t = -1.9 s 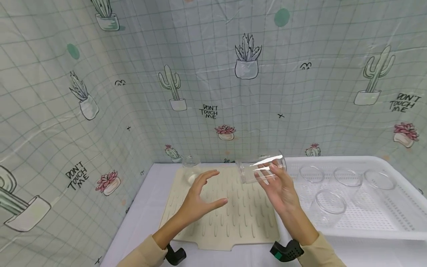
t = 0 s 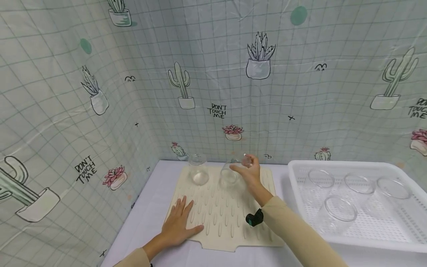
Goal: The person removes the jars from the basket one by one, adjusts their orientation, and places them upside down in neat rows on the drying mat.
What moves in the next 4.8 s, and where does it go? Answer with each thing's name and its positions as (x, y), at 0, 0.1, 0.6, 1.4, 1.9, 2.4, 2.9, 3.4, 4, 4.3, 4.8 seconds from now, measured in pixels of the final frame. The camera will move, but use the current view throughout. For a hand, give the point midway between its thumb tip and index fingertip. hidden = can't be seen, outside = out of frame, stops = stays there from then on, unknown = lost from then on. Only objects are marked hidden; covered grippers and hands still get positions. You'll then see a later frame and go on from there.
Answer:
clear plastic jar: (236, 169) (234, 169) (228, 170) (224, 171) stops
right hand: (239, 160) (238, 160) (229, 161) (224, 162) (225, 160) (230, 149) (238, 141) (255, 145) (285, 162) (305, 173) (337, 188)

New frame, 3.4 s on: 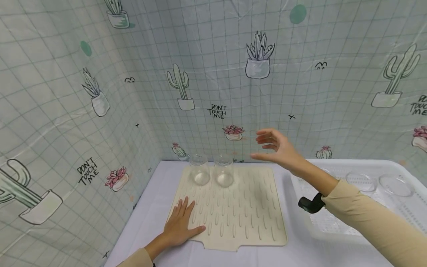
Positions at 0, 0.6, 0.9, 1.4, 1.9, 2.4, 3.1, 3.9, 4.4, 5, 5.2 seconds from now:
clear plastic jar: (338, 214) (338, 214) (338, 214) (338, 214) (338, 214) (338, 214) (338, 214) (338, 214) (340, 208) (347, 199) (349, 197)
right hand: (256, 145) (286, 162) (306, 173) (338, 187) (346, 199) (343, 203) (338, 207) (334, 209) (336, 204) (342, 192) (343, 189)

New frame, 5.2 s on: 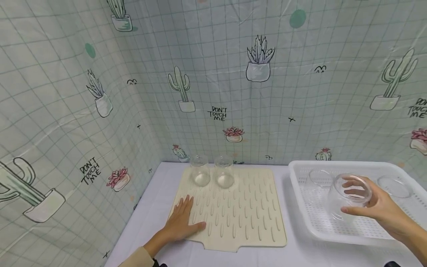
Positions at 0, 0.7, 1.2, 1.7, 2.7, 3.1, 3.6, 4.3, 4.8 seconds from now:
clear plastic jar: (348, 198) (334, 189) (318, 185) (306, 185) (287, 184) (281, 183) (276, 183) (276, 182) (275, 179)
left hand: (200, 208) (207, 183) (220, 175) (234, 172) (266, 177) (271, 179) (272, 180) (266, 178) (263, 176)
right hand: (342, 190) (328, 184) (313, 183) (299, 184) (278, 182) (273, 182) (270, 182) (273, 183) (296, 173)

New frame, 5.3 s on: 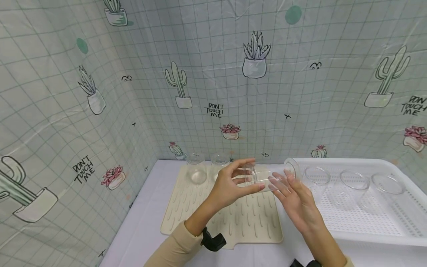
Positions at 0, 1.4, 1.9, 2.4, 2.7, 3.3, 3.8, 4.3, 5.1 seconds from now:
clear plastic jar: (272, 176) (270, 176) (270, 175) (272, 174) (271, 172) (264, 167) (260, 166) (254, 167) (250, 168)
left hand: (259, 172) (257, 173) (246, 173) (227, 181) (215, 187) (202, 198) (200, 200) (201, 204) (201, 208)
right hand: (288, 173) (286, 171) (287, 167) (286, 164) (284, 164) (277, 158) (274, 155) (263, 154) (253, 156)

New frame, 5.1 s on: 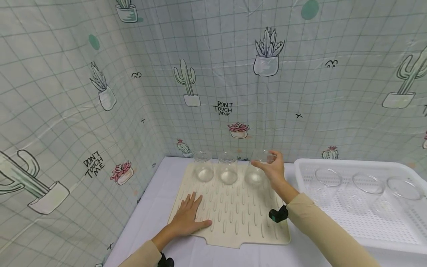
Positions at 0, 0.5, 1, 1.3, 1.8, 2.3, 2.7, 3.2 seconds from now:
right hand: (262, 155) (262, 156) (259, 158) (258, 159) (261, 155) (272, 146) (284, 142) (307, 143)

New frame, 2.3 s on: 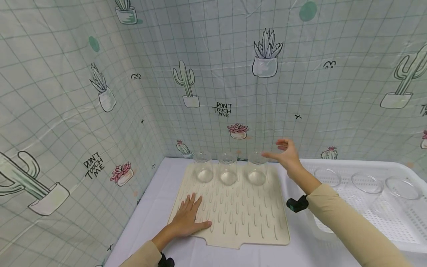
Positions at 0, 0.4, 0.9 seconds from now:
right hand: (271, 146) (283, 143) (306, 143)

